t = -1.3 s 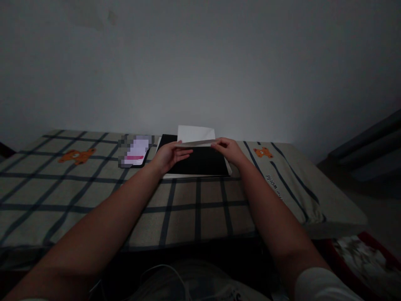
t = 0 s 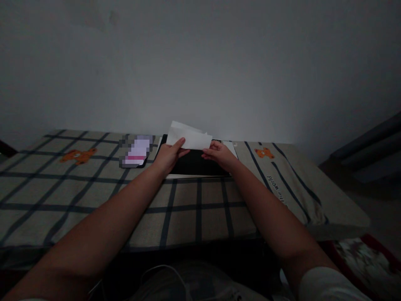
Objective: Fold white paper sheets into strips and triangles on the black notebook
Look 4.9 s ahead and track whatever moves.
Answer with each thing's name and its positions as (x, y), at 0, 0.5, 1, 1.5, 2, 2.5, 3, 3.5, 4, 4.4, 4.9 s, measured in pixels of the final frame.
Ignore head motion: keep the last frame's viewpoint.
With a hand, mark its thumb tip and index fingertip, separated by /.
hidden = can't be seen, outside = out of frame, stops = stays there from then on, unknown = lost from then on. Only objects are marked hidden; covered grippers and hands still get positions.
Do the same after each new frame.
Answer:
white paper sheet: (189, 137) (189, 141) (190, 138) (196, 149) (198, 156) (196, 156) (196, 158) (198, 160) stops
left hand: (185, 139)/(185, 138) (186, 141)/(185, 141) (187, 142)/(187, 143) (193, 150)/(191, 149) (192, 145)/(193, 151) (193, 146)/(189, 151) (190, 143)/(190, 146) (192, 147)/(192, 149) (192, 146)/(191, 149) (190, 145)/(190, 145) (189, 145)/(188, 146)
right hand: (203, 151)/(207, 148) (203, 150)/(203, 147) (203, 148)/(204, 153) (208, 142)/(206, 148) (203, 149)/(203, 151) stops

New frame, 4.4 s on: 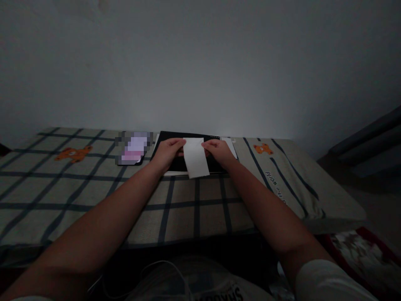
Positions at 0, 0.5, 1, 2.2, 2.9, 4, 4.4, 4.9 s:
white paper sheet: (195, 157) (196, 158) (198, 152) (193, 145) (193, 142) (193, 138) (193, 138) (197, 134)
left hand: (187, 141)/(188, 142) (186, 141)/(186, 142) (191, 144)/(191, 148) (190, 144)/(187, 149) (189, 143)/(189, 147) (191, 147)/(190, 149) stops

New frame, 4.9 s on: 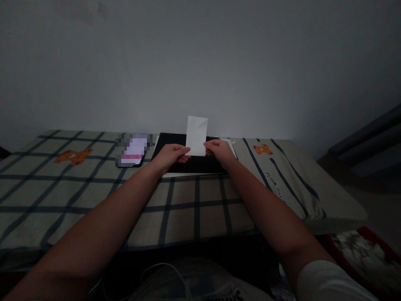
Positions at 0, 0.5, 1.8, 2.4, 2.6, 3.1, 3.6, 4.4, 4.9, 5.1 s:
white paper sheet: (197, 135) (194, 133) (197, 161) (197, 163) (197, 159) (197, 158) (196, 157) (194, 165) (194, 158) (194, 157)
right hand: (203, 144)/(204, 146) (200, 148)/(202, 148) (198, 153)/(197, 154) (198, 153)/(198, 153) (203, 150)/(203, 151) (208, 147)/(208, 149) (210, 144)/(209, 147) (195, 155)/(196, 156) (207, 146)/(208, 148) (212, 144)/(212, 146)

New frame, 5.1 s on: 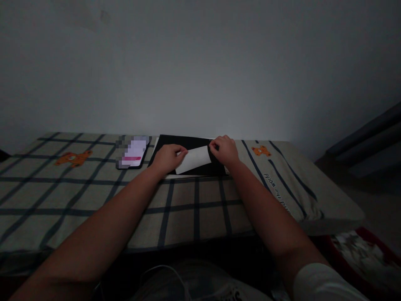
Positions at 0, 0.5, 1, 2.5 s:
white paper sheet: (194, 159) (195, 162) (197, 168) (194, 170)
left hand: (187, 152)/(187, 153) (190, 153)/(190, 156) (194, 159)/(193, 162) (194, 161)/(192, 162)
right hand: (211, 146)/(211, 148) (199, 153)/(198, 151) (198, 157)/(197, 158) (196, 161)/(196, 161)

